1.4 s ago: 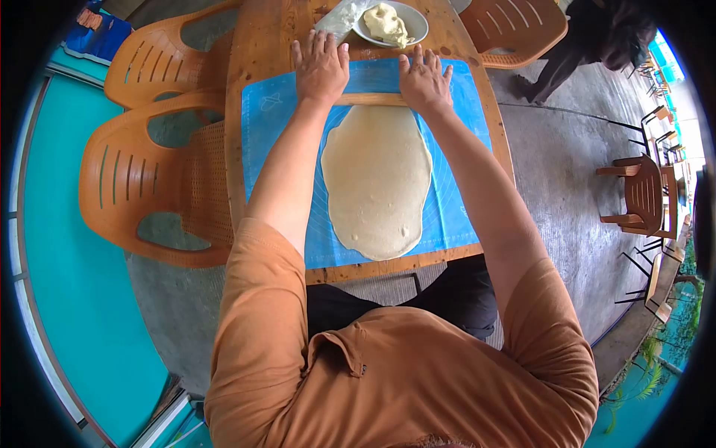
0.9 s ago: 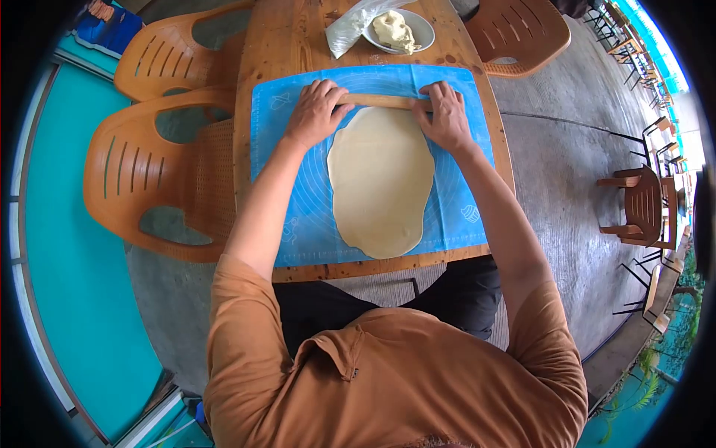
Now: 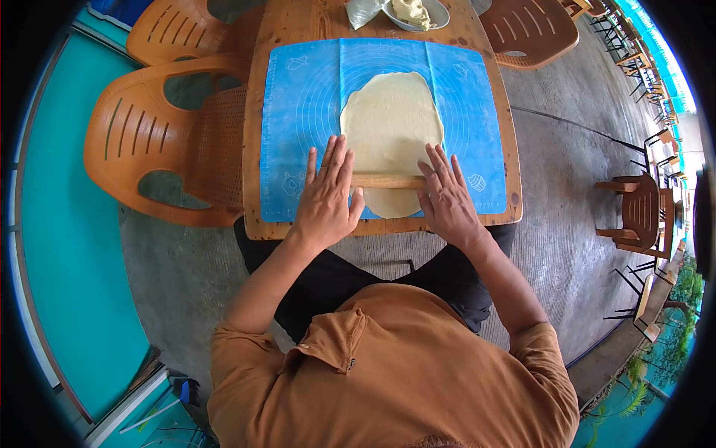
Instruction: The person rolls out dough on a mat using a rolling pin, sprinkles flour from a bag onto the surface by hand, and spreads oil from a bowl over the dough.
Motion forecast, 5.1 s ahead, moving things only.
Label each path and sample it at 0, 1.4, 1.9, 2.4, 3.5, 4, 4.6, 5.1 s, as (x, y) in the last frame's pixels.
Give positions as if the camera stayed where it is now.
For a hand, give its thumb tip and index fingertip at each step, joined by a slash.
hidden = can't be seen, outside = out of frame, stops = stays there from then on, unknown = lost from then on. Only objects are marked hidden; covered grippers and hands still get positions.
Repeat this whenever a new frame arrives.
wooden rolling pin: (387, 180) (390, 135) (389, 113) (388, 100) (390, 79) (399, 66) (397, 150) (389, 202)
left hand: (361, 186)/(349, 148) (375, 113)/(360, 82) (375, 74)/(357, 50) (372, 47)/(355, 25) (377, 41)/(358, 23) (374, 63)/(372, 55) (364, 156)/(363, 134) (358, 202)/(357, 185)
right hand: (421, 189)/(424, 159) (410, 125)/(426, 97) (408, 83)/(424, 62) (411, 59)/(429, 43) (408, 48)/(425, 34) (431, 60)/(434, 54) (446, 159)/(449, 143) (427, 208)/(431, 178)

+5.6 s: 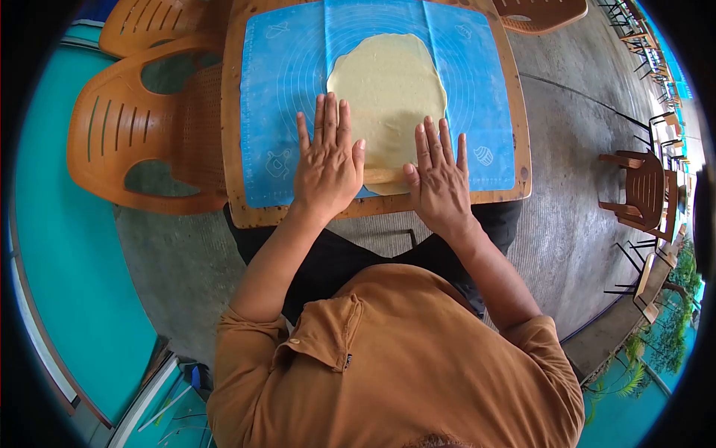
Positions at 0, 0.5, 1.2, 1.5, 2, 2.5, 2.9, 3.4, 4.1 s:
wooden rolling pin: (383, 176) (382, 168) (383, 158) (384, 157) (382, 163) (380, 137) (379, 137) (384, 110) (385, 90)
left hand: (360, 138)/(342, 95) (362, 120)/(345, 80) (363, 138)/(354, 101) (362, 133)/(349, 98) (387, 234)/(373, 194) (387, 237)/(372, 195) (389, 239)/(373, 196) unknown
right hand: (409, 161)/(423, 123) (410, 145)/(422, 109) (411, 131)/(421, 94) (409, 127)/(421, 90) (380, 156)/(393, 115) (374, 107)/(387, 70) (359, 125)/(374, 85) (357, 75)/(376, 40) (355, 60)/(375, 26)

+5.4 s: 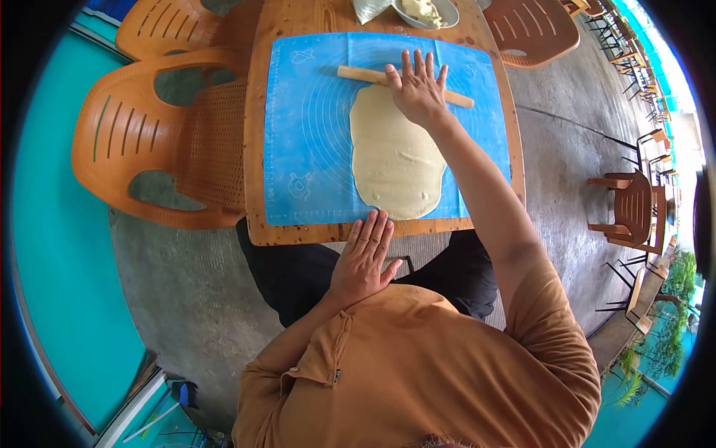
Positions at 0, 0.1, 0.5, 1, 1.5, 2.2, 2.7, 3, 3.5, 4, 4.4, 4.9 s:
wooden rolling pin: (407, 84) (409, 77) (409, 73) (423, 78) (412, 201) (426, 160) (439, 159) (448, 133) (456, 124) (465, 116) (418, 169) (390, 201)
right hand: (385, 66)/(408, 47) (387, 54)/(410, 34) (418, 79)/(421, 64) (440, 91)/(441, 80) (411, 205)/(432, 171) (434, 125)/(451, 101) (423, 151)/(441, 120) (455, 106)/(470, 88) unknown

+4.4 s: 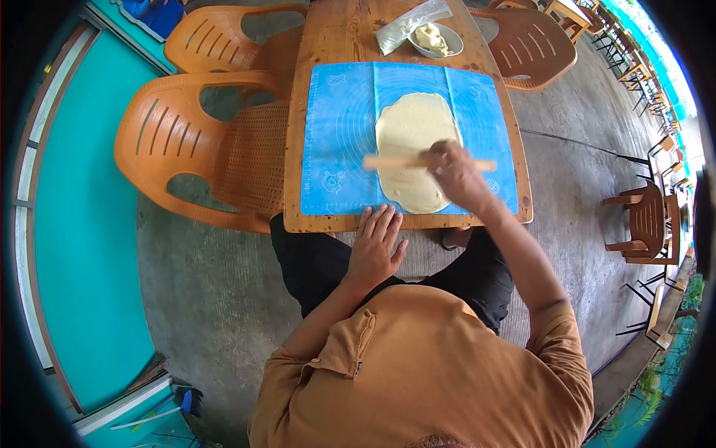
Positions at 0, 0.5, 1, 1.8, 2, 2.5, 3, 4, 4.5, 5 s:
wooden rolling pin: (430, 164) (409, 190) (402, 168) (397, 146) (393, 129) (394, 121) (393, 107) (384, 81) stops
left hand: (404, 240)/(399, 211) (404, 240)/(396, 212) (403, 240)/(395, 212) (405, 241)/(399, 212) (405, 239)/(399, 211) (403, 241)/(400, 212) (403, 240)/(401, 212) (399, 237)/(397, 215) (392, 231)/(394, 215) (391, 230)/(393, 218)
right hand: (432, 169)/(424, 153) (402, 195)/(399, 165) (384, 145)/(388, 118) (374, 131)/(385, 102) (370, 92)/(383, 70) (399, 122)/(400, 106) (397, 97)/(399, 91) (428, 23)/(442, 11) outside outside/(414, 0)

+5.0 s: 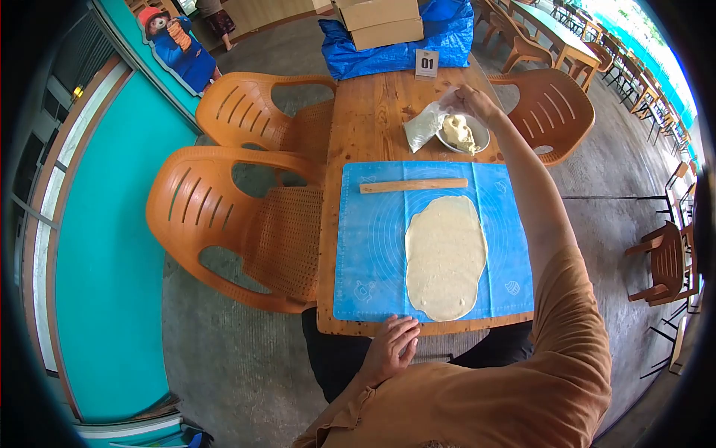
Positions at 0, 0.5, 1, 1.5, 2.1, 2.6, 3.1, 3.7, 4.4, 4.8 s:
right hand: (452, 85)/(441, 92) (442, 110)/(437, 106) (433, 116)/(434, 112) (442, 110)/(436, 113) (470, 106)/(467, 106) (447, 217)/(442, 213) (464, 249)/(460, 242) (448, 278)/(445, 266) (446, 243)/(451, 219) (423, 243)/(428, 215)

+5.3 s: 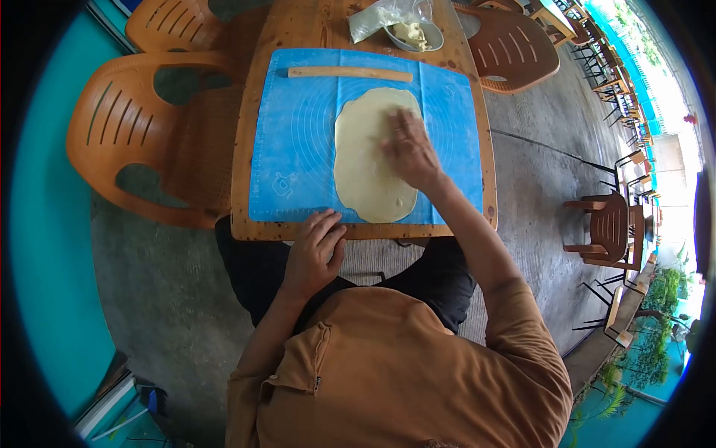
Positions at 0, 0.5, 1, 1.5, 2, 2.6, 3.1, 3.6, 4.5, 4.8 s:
left hand: (340, 238)/(341, 224) (321, 207)/(320, 191) (303, 188)/(301, 175) stops
right hand: (383, 138)/(392, 109) (375, 231)/(379, 191) (416, 115)/(415, 108) (417, 10)/(413, 10) (399, 9)/(394, 9) (398, 8)/(389, 11) (397, 6)/(393, 7) (425, 31)/(423, 33) (414, 174)/(411, 166) (415, 123)/(413, 119)

